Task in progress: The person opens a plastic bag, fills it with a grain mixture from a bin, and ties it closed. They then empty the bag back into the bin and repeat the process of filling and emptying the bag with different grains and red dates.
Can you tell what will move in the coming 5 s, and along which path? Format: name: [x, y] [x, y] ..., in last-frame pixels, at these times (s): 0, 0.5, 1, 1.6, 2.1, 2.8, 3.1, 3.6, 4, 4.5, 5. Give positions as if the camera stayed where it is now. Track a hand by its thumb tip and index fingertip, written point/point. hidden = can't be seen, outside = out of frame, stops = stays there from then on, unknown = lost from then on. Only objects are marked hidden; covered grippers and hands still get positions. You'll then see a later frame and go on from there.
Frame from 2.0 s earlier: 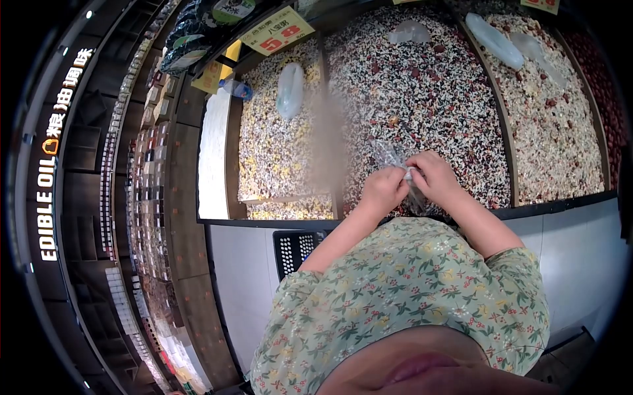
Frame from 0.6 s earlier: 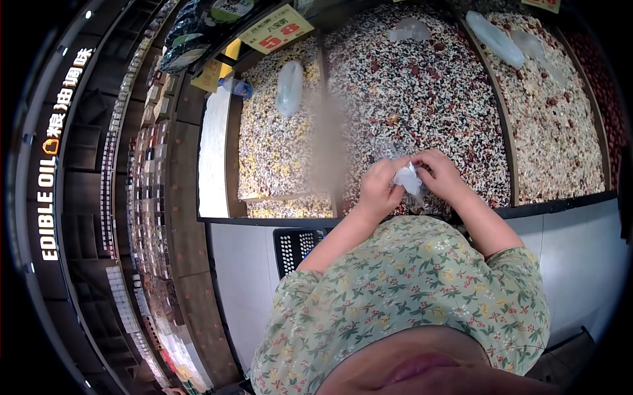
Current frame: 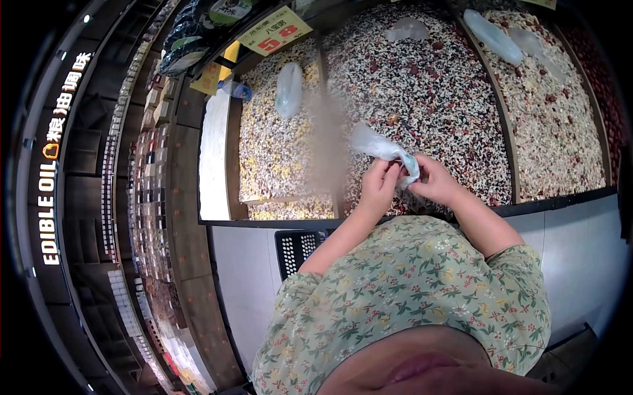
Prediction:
clear plastic bag for mixed grains: [398, 163] [410, 167] [408, 160] [412, 167] [416, 162] [414, 156] [412, 156] [414, 156] [422, 170] [425, 183] [432, 171]
left hand: [395, 168]/[398, 158] [404, 187]/[403, 172] [379, 158]/[381, 160] [402, 173]/[396, 160] [350, 157]/[346, 155] [346, 153]/[352, 154] [367, 158]/[367, 159] [373, 163]/[375, 160] [384, 162]/[387, 157] [418, 198]/[427, 189] [376, 166]/[368, 145]
right hand: [408, 185]/[404, 169] [415, 169]/[415, 133] [440, 141]/[442, 116] [404, 184]/[405, 159] [461, 140]/[464, 134] [481, 132]/[485, 125] [459, 145]/[459, 129] [447, 166]/[446, 161] [414, 198]/[410, 170] [406, 197]/[406, 194] [412, 172]/[406, 161]

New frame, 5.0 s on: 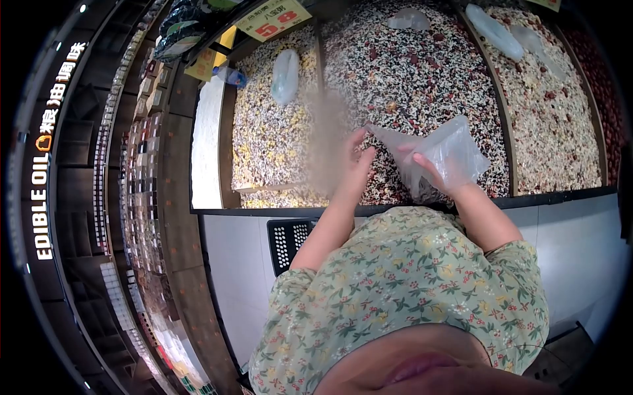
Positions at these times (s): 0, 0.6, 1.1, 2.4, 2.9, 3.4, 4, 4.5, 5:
clear plastic bag for mixed grains: [433, 158] [429, 141] [395, 115] [408, 120] [410, 118] [390, 93] [367, 74] [366, 64] [364, 65]
left hand: [375, 151]/[367, 130] [365, 145]/[370, 139] [299, 121]/[318, 110] [351, 156]/[345, 154] [341, 143]/[344, 142] [308, 93]/[313, 91] [252, 50]/[262, 47] [258, 53]/[253, 44] [258, 60]/[245, 60]
right hand: [413, 158]/[406, 148] [438, 129]/[421, 143] [468, 70]/[450, 69] [486, 96]/[474, 94] [488, 95]/[477, 95] [485, 98]/[473, 99] [467, 96]/[456, 96] [471, 95]/[457, 98] [479, 98]/[463, 96]

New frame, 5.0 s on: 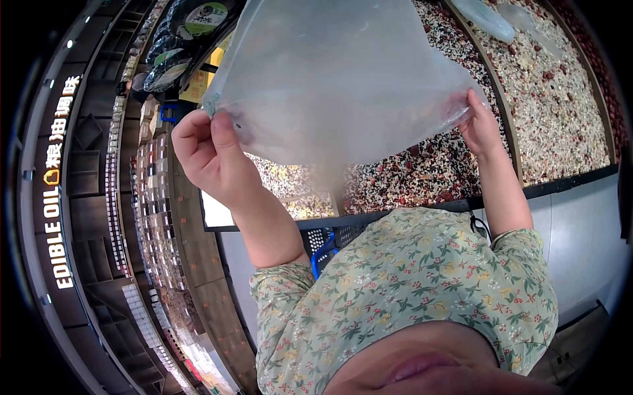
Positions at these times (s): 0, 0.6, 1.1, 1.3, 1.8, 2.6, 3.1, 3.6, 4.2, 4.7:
clear plastic bag for mixed grains: [336, 84] [357, 108] [333, 105] [332, 108] [348, 151] [390, 137] [400, 131] [386, 145] [404, 143] [385, 167]
left hand: [219, 113]/[209, 113] [266, 117]/[258, 116] [233, 130]/[228, 130] [249, 138]/[235, 132] [392, 176]/[372, 149] [386, 185]/[392, 168] [367, 174]/[369, 163] [364, 179]/[366, 165] [376, 190]/[370, 164] [329, 168]/[332, 164]
right hand: [470, 92]/[454, 93] [454, 105]/[439, 111] [468, 96]/[452, 96] [466, 99]/[443, 96] [422, 134]/[394, 139] [418, 136]/[404, 128] [430, 119]/[419, 93] [376, 176]/[354, 143] [414, 120]/[414, 114] [410, 166]/[401, 156]

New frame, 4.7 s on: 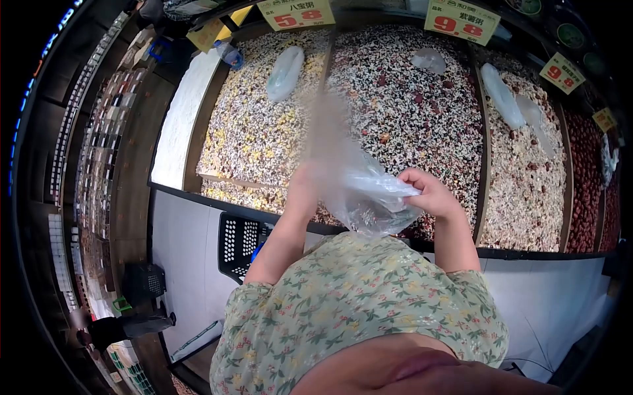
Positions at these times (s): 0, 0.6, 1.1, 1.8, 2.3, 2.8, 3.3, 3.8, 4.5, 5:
clear plastic bag for mixed grains: [368, 190] [387, 190] [368, 186] [363, 140] [382, 56] stops
black shopping basket with blue handle: [247, 247] [247, 247] [247, 247] [247, 247] [247, 247] [253, 252] [246, 257] [247, 257] [261, 268] [294, 278]
left hand: [325, 172]/[329, 169] [359, 210]/[359, 181] [322, 180]/[333, 167] [277, 185]/[285, 176] [267, 205]/[271, 199] [267, 265]/[249, 249] [263, 260]/[259, 254] [265, 258]/[263, 254] [296, 260]/[293, 257] [327, 279]/[319, 270]
right hand: [405, 199]/[399, 186] [452, 172]/[447, 154] [443, 191]/[437, 180] [425, 157]/[420, 148] [398, 143]/[402, 121] [466, 214]/[477, 202] [462, 233]/[473, 224] [462, 234]/[470, 225] [462, 235]/[468, 228] [457, 245]/[463, 235]

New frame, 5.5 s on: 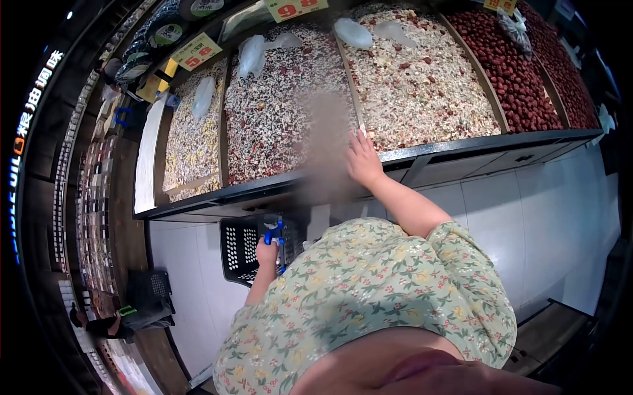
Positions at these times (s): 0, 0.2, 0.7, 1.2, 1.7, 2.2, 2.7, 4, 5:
clear plastic bag of red dates: [516, 33] [516, 33] [516, 33] [516, 33] [516, 33] [516, 33] [514, 31] [540, 56] [475, 118]
left hand: [273, 241]/[268, 237] [268, 243]/[262, 239] [268, 242]/[263, 241] [307, 145]/[311, 143] outside/[530, 82] [558, 12]/[597, 88] [589, 64]/[595, 89] unknown
right hand: [349, 161]/[347, 150] [356, 169]/[352, 156] [363, 173]/[358, 157] [370, 172]/[367, 162] [450, 149]/[450, 143] [510, 107]/[508, 101] [530, 45]/[532, 36] [557, 45]/[557, 39] [496, 101]/[493, 91]

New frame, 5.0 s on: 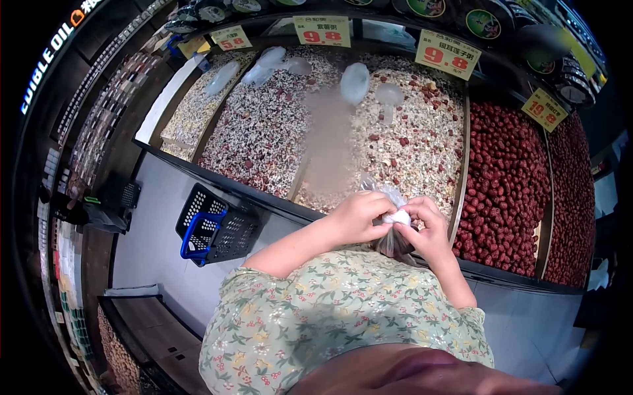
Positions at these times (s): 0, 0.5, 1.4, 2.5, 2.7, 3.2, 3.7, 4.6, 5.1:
clear plastic bag of red dates: [394, 225] [343, 220] [279, 198] [286, 196] [289, 198] [288, 192] [288, 188] [294, 189] [294, 189]
left hand: [386, 224]/[392, 212] [330, 213]/[339, 200] [259, 175]/[259, 167] [267, 182]/[272, 175] [272, 189]/[279, 182] [273, 181]/[278, 174] [276, 172]/[285, 161] [285, 196]/[283, 186] [278, 190]/[279, 185]
right hand: [399, 225]/[403, 212] [355, 202]/[356, 191] [281, 181]/[280, 172] [291, 191]/[292, 182] [291, 194]/[293, 183] [293, 189]/[294, 179] [288, 191]/[296, 171] [303, 182]/[298, 185] [287, 197]/[289, 180]

